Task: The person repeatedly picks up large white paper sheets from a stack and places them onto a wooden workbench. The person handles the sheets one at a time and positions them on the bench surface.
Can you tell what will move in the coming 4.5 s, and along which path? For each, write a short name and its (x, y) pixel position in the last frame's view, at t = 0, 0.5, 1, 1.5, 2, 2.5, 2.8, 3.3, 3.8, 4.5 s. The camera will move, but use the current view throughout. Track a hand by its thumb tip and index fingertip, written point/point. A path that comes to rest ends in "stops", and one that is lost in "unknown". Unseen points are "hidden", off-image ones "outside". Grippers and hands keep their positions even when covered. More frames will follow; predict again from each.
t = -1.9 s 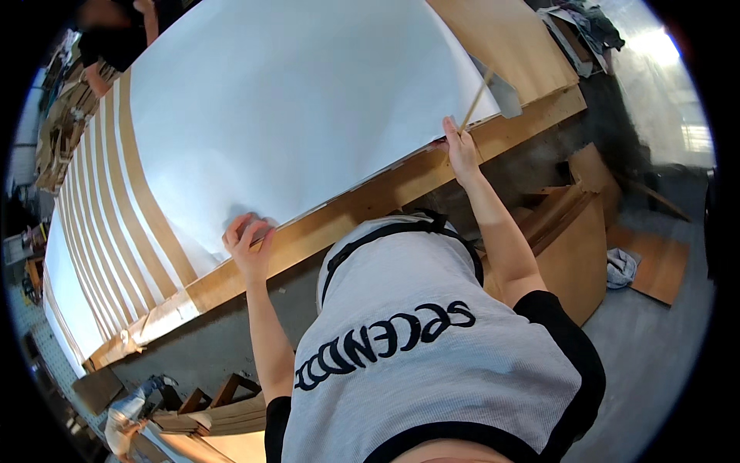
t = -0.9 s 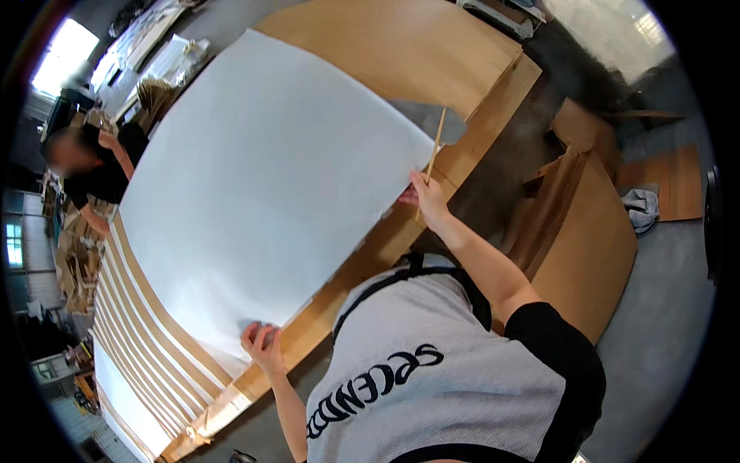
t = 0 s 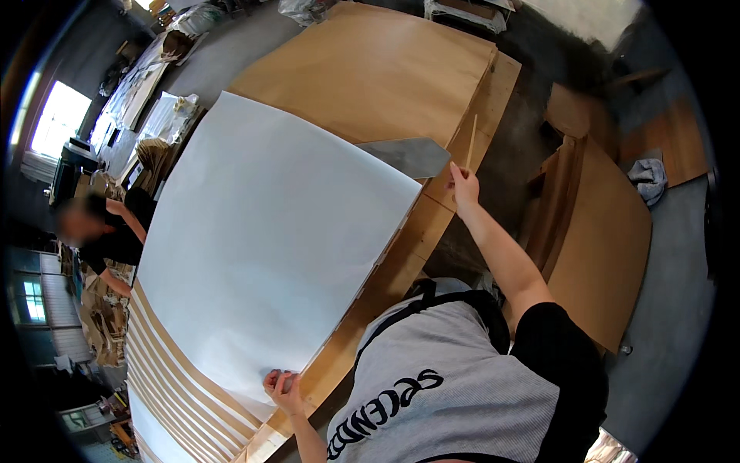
thin wooden stick: (471, 148) (513, 139) (514, 178) (491, 192) (545, 273) (558, 224) (580, 239) (584, 264) (618, 183) (615, 210)
flat gray plate: (407, 155) (426, 155) (461, 237) (426, 217) (426, 217) (426, 217) hidden hidden hidden hidden
brown kraft paper sheets: (604, 243) (604, 243) (604, 243) (604, 243) (604, 243) (604, 243) (604, 243) (604, 243) (623, 229) (618, 233)
left hand: (299, 379)/(291, 378) (295, 386)/(288, 385) (288, 386)/(280, 383) (477, 408)/(516, 406) unknown
right hand: (454, 163)/(451, 172) (494, 150)/(494, 152) (505, 197)/(502, 200) (487, 210)/(482, 212) (533, 292)/(527, 294) (553, 239)/(544, 243) (573, 250)/(563, 253) (581, 263)/(574, 269) (616, 188)/(615, 190) (613, 210)/(613, 208)

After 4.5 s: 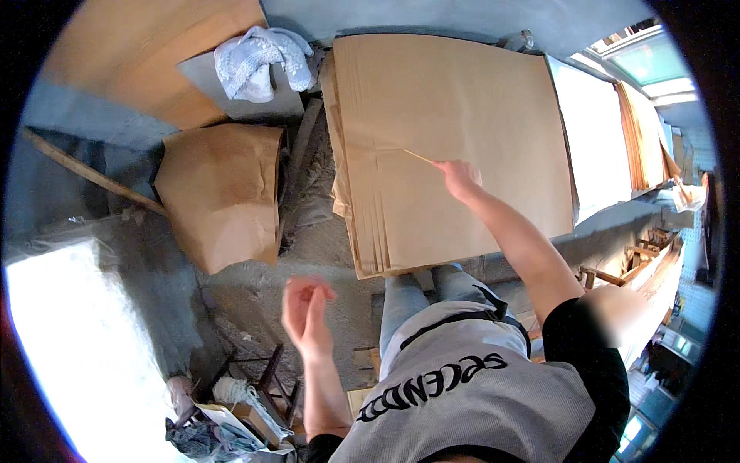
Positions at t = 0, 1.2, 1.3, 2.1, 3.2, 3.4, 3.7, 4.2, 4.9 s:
thin wooden stick: (423, 159) (388, 174) (392, 173) (535, 240) (544, 227) (545, 231) (544, 243) (577, 197) hidden
brown kraft paper sheets: (457, 145) (464, 153) (465, 150) (454, 172) (490, 182) (489, 182) (469, 169) (465, 161) (468, 154)
large white paper sheet: (592, 139) (592, 139) (592, 139) (592, 139) (592, 139) (592, 139) (592, 139) (605, 158) (605, 142)
left hand: (319, 290)/(315, 283) (354, 271)/(356, 269) (354, 267)/(357, 266) (398, 268)/(397, 253) (439, 259)/(442, 262) (440, 258)/(444, 261) (436, 260)/(439, 262) (425, 264)/(427, 267) (433, 264)/(435, 268)
right hand: (431, 168)/(420, 164) (420, 184)/(409, 179) (421, 185)/(410, 180) (544, 258)/(543, 250) (560, 242)/(555, 237) (562, 249)/(556, 243) (558, 256)/(556, 254) (573, 214)/(573, 215) (587, 197)/(585, 196)

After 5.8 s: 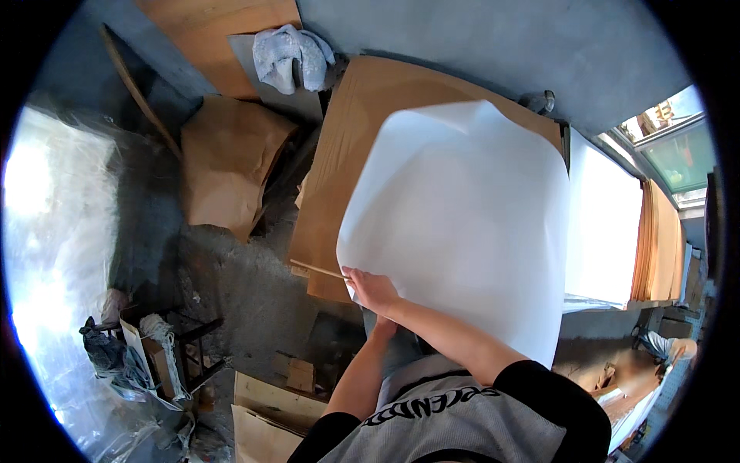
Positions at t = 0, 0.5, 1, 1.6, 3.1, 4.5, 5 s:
thin wooden stick: (320, 270) (425, 296) (543, 291) (524, 316) (512, 306) (594, 386) hidden
brown kraft paper sheets: (341, 174) (321, 208) (460, 302) (310, 243) (329, 194) (575, 317) hidden
large white paper sheet: (462, 220) (451, 197) (466, 215) (451, 231) (470, 242) (591, 320) hidden
left hand: (398, 297)/(398, 293) (393, 296)/(395, 301) (383, 294)/(387, 298) (346, 296)/(352, 299) (323, 290)/(331, 291) (587, 103)/(575, 79) unknown
right hand: (352, 281)/(353, 270) (431, 303)/(429, 309) (532, 281)/(527, 283) (534, 306)/(531, 307) (500, 316)/(493, 323) (579, 386)/(576, 376) unknown

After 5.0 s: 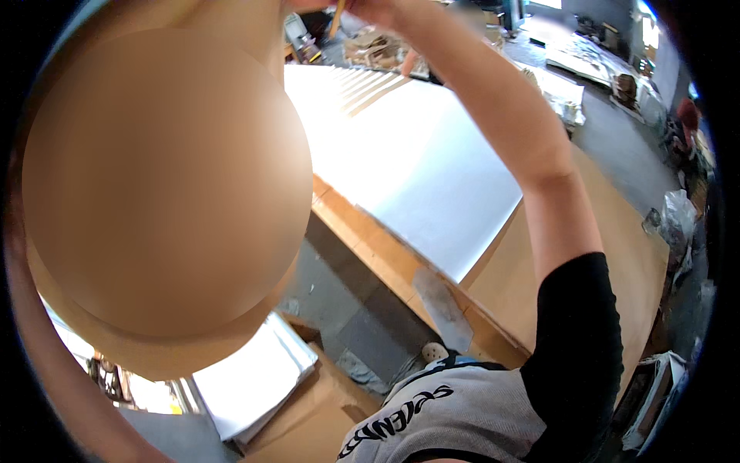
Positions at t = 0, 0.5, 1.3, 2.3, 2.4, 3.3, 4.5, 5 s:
thin wooden stick: (338, 17) (435, 161) (491, 291) (482, 294) (484, 295) (487, 301) (481, 295) (499, 306)
brown kraft paper sheets: (162, 185) (463, 7) (390, 118) (384, 126) (384, 127) (385, 130) (377, 116) (379, 109)
large white paper sheet: hidden hidden (452, 150) (432, 155) (432, 156) (438, 155) (442, 174) (453, 177)

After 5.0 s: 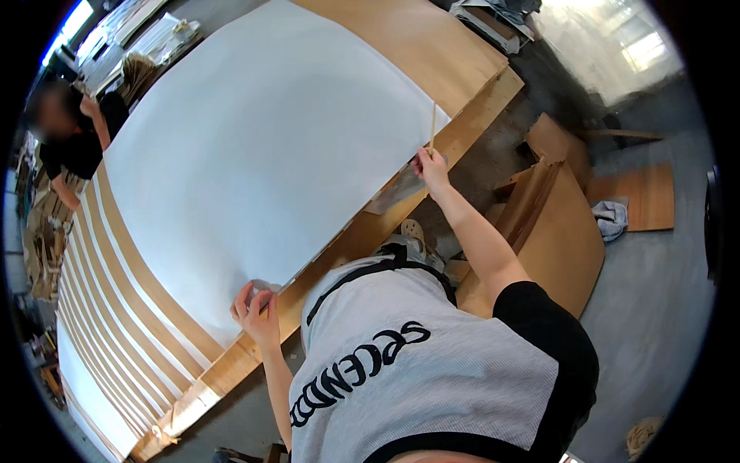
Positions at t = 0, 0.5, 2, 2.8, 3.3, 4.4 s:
thin wooden stick: (432, 130) (429, 129) (547, 263) (578, 225) stops
large white paper sheet: (266, 162) (265, 144) hidden hidden hidden hidden
brown kraft paper sheets: (561, 249) (561, 249) (561, 249) (579, 247) (579, 244) (576, 253)
left hand: (272, 297)/(268, 297) (269, 300)/(264, 297) (533, 171)/(533, 173) (536, 140)/(535, 142) (529, 131)/(527, 131) (568, 191)/(565, 191)
right hand: (421, 148)/(418, 156) (433, 154)/(432, 161) (542, 271)/(536, 273) (576, 230)/(575, 228) stops

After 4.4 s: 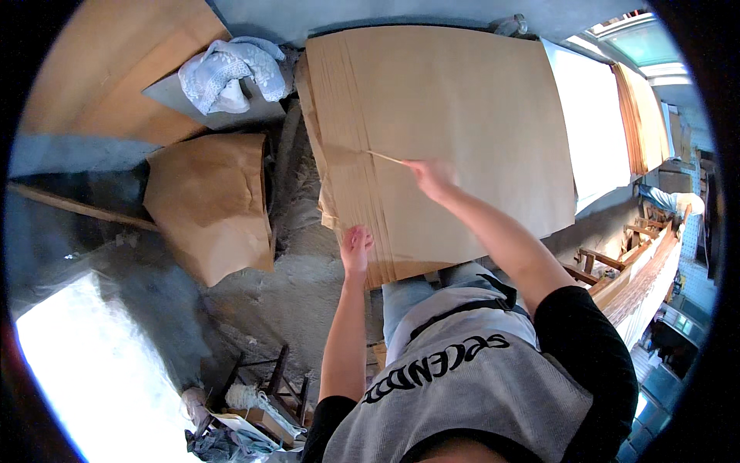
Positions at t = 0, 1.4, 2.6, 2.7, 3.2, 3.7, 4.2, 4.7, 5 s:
thin wooden stick: (387, 159) (542, 201) (544, 217) (546, 233) (562, 186) (558, 179) (603, 165) (466, 171) (406, 262)
brown kraft paper sheets: (451, 145) (451, 178) (480, 176) (457, 167) (451, 150) (455, 153) (454, 151) (393, 153) (346, 189)
large white paper sheet: (587, 122) (587, 122) (587, 122) (587, 122) (583, 149) (587, 131) (591, 121) (552, 162) (504, 171)
left hand: (361, 231)/(363, 230) (414, 283)/(420, 267) (436, 255)/(438, 258) (431, 258)/(434, 260) (419, 263)/(423, 267) (427, 261)/(431, 266) (432, 261)/(435, 265) (452, 254)/(455, 256) (458, 254)/(459, 251)
right hand: (417, 171)/(406, 165) (550, 219)/(550, 216) (562, 237)/(559, 235) (564, 240)/(562, 239) (567, 196)/(566, 198) (567, 196)/(565, 197) (597, 176)/(595, 180) (493, 195)/(494, 189) (434, 260)/(431, 250)

